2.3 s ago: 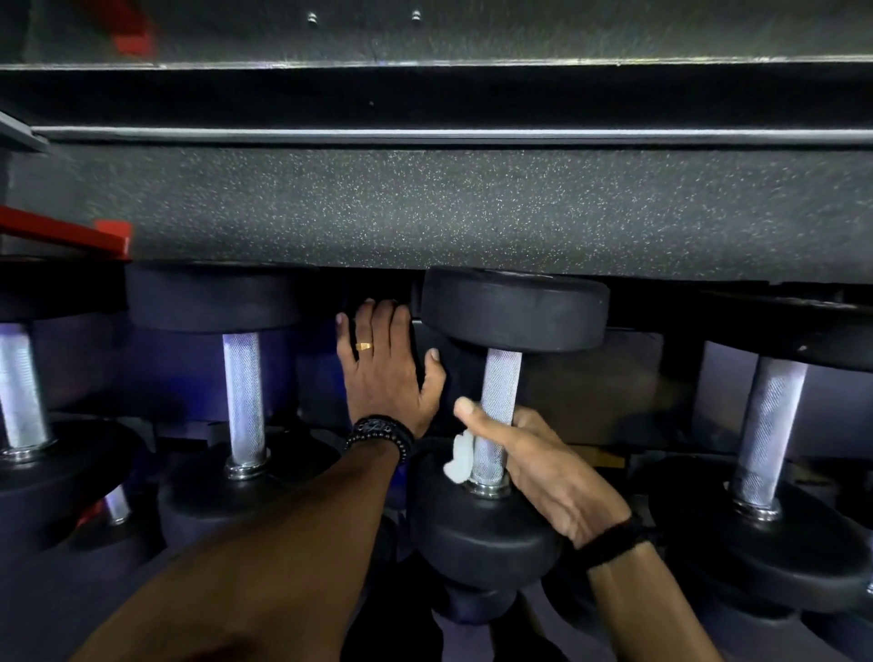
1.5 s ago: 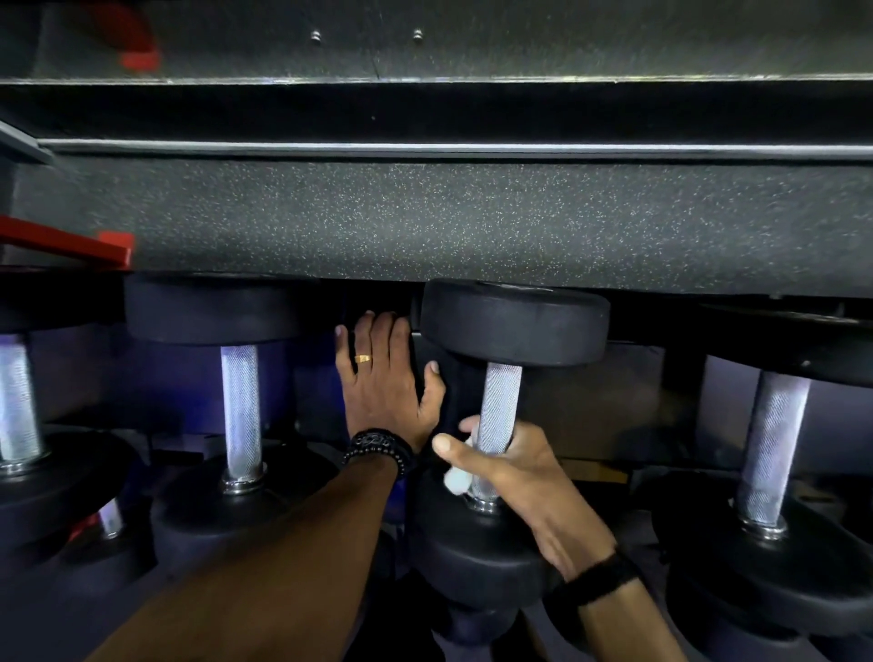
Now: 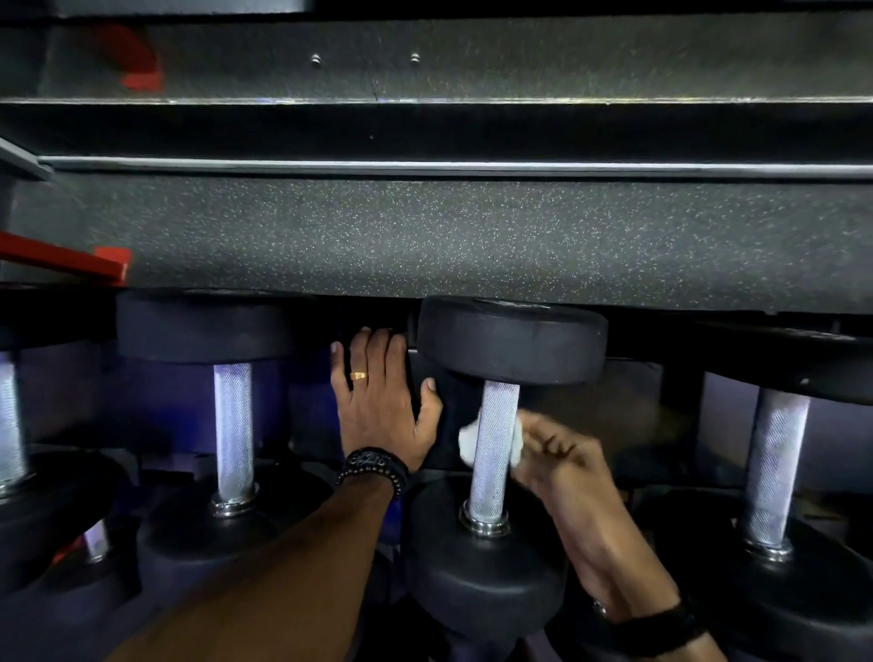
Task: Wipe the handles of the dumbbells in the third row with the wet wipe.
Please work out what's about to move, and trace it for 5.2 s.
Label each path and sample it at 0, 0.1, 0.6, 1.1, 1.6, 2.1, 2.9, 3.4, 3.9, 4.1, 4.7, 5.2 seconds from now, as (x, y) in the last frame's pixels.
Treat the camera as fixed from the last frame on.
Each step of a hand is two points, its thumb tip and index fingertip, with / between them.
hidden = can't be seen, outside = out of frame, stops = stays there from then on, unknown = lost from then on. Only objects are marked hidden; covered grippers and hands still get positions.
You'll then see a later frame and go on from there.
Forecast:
white wet wipe: (477, 440) (474, 474) (466, 448) (480, 449) (516, 419) (493, 402) (517, 406) (481, 386) (467, 388) (476, 386) (473, 408) (520, 403)
right hand: (507, 476)/(473, 446) (506, 508)/(469, 470) (449, 428)/(449, 432) (464, 452)/(496, 432) (511, 437)/(526, 431) (506, 422)/(495, 413) (502, 460)/(498, 398) (510, 396)/(528, 380) (492, 408)/(475, 390) (490, 411)/(504, 394) (471, 377)/(498, 397) (517, 385)/(507, 416)

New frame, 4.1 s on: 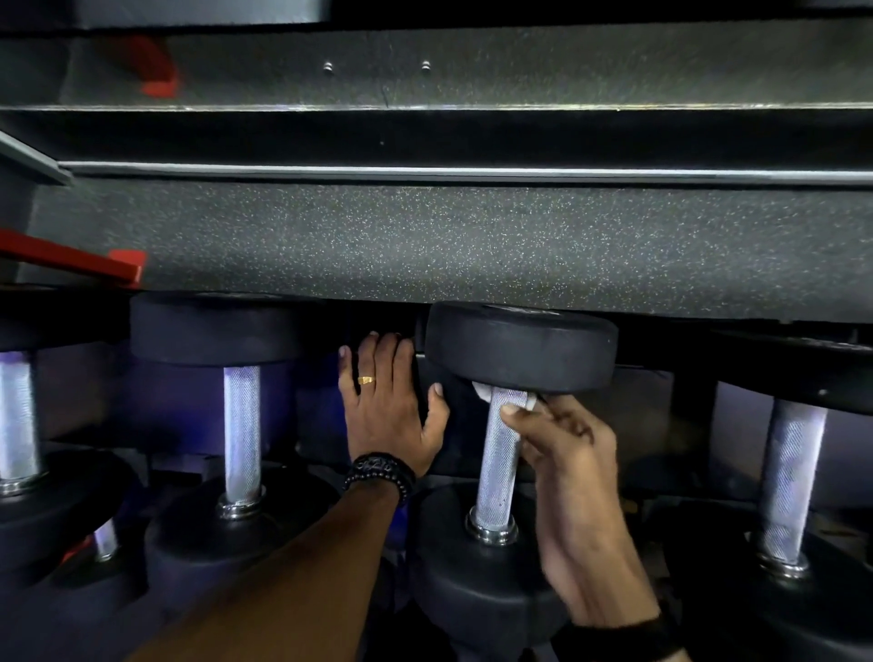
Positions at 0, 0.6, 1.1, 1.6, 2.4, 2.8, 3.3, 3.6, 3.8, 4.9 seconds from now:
white wet wipe: (484, 392) (481, 414) (529, 410) (483, 389) (492, 459) (478, 460) (450, 451) (448, 445) (441, 449) (188, 475)
left hand: (430, 384)/(398, 344) (431, 384)/(397, 344) (429, 385)/(396, 343) (431, 385)/(397, 345) (431, 385)/(398, 343) (434, 390)/(404, 348) (198, 425)/(222, 418) (193, 383)/(186, 346) (214, 377)/(197, 336) (215, 376)/(193, 330)
right hand: (498, 418)/(512, 400) (479, 383)/(506, 404) (525, 392)/(514, 423) (490, 414)/(495, 382) (496, 468)/(501, 469) (484, 477)/(489, 475) (453, 475)/(461, 467) (454, 472)/(462, 468) (442, 470)/(458, 464) (211, 395)/(230, 435)

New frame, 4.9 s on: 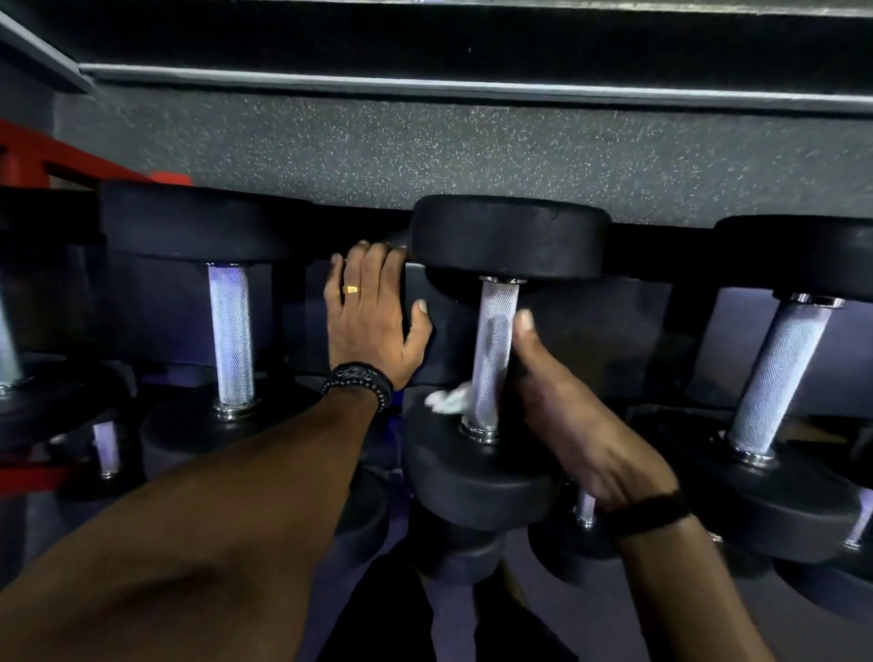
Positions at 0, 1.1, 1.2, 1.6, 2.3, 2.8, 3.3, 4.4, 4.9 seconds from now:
white wet wipe: (449, 400) (451, 399) (451, 397) (447, 410) (471, 423) (485, 432) (507, 409) (524, 316) (476, 311)
right hand: (497, 317)/(460, 362) (489, 334)/(469, 400) (477, 327)/(473, 404) (441, 350)/(468, 397) (426, 396)/(441, 375) (464, 440)/(503, 415) (507, 420)/(491, 414) (522, 322)/(525, 314) (515, 325)/(499, 314)

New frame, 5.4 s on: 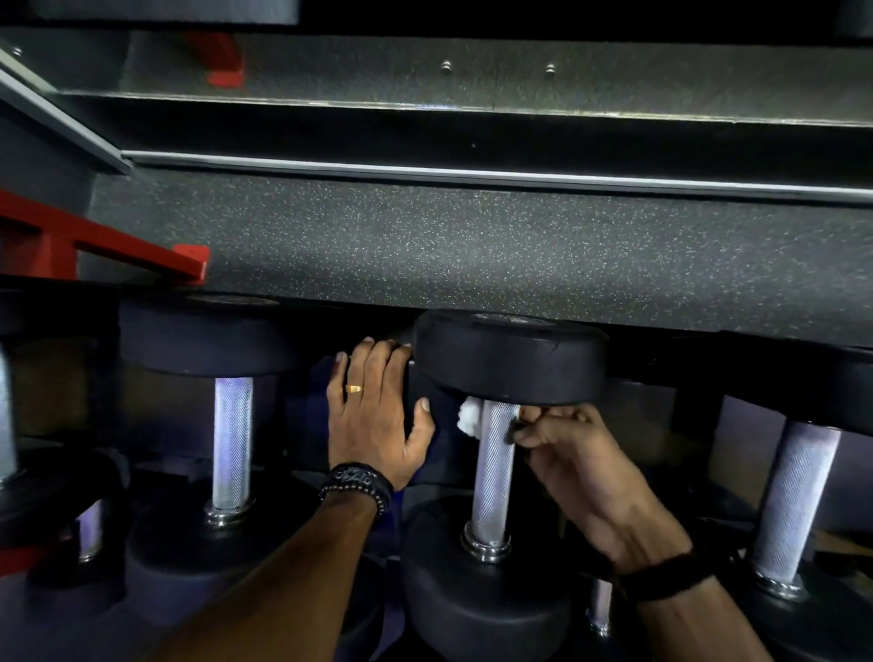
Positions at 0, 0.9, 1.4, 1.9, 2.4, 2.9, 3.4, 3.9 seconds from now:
white wet wipe: (472, 418) (487, 421) (507, 486) (505, 519) (520, 447) (523, 432) (523, 428) hidden
right hand: (508, 464)/(504, 438) (467, 439)/(507, 429) (509, 479)/(521, 466) (491, 534)/(508, 516) (531, 427)/(544, 414) (529, 437)/(517, 428) (514, 469)/(498, 409) (436, 410)/(447, 399)

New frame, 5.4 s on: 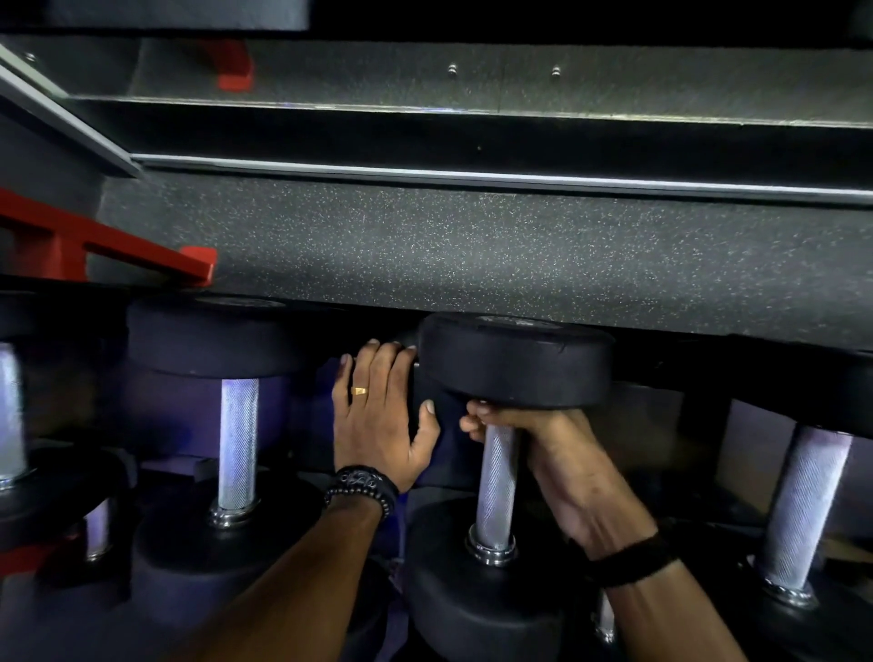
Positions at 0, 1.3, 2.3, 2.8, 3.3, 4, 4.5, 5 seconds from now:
white wet wipe: hidden (485, 473) (457, 461) (162, 515) (185, 503) (180, 499) (176, 495) (165, 492)
left hand: (423, 400)/(401, 351) (372, 433)/(381, 406) (204, 371)/(189, 333) stops
right hand: (469, 423)/(478, 403) (497, 495)/(503, 468) (462, 497)/(473, 476) (162, 523)/(177, 517) (179, 516)/(184, 531) (251, 482)/(228, 505) (158, 431)/(215, 460) (165, 456)/(194, 469)

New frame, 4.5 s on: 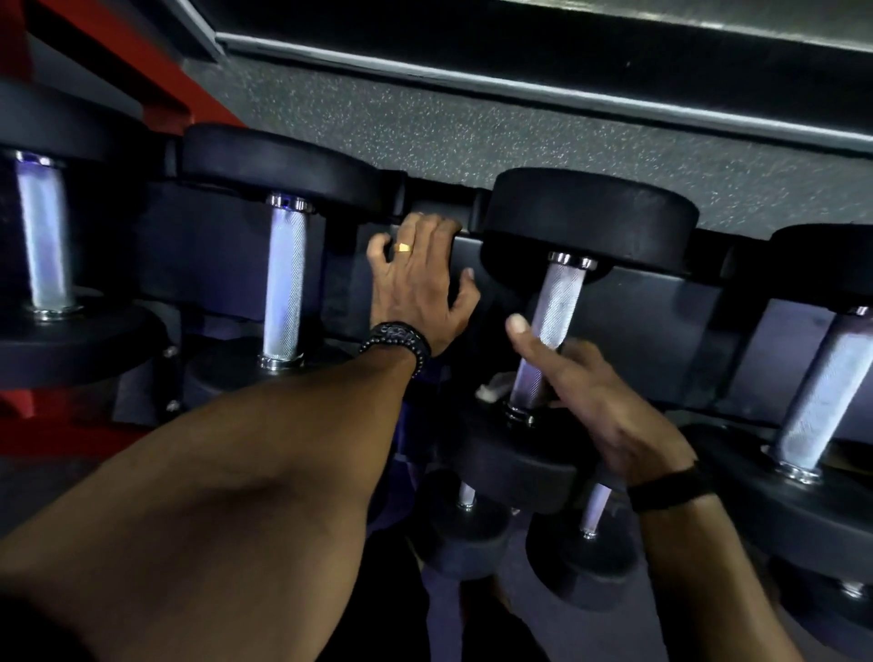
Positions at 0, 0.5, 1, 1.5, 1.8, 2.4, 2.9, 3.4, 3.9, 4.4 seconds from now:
white wet wipe: (494, 389) (478, 385) (490, 399) (528, 410) (559, 340) (577, 289) (590, 290) (522, 332) (541, 309) (560, 286)
right hand: (510, 320)/(501, 361) (497, 348)/(487, 367) (476, 375)/(484, 347) (519, 419)/(551, 351) (575, 338)/(590, 331) (591, 282)/(591, 279) (566, 315)/(554, 315) (524, 357)/(510, 345) (500, 314)/(501, 304) (574, 283)/(596, 283)

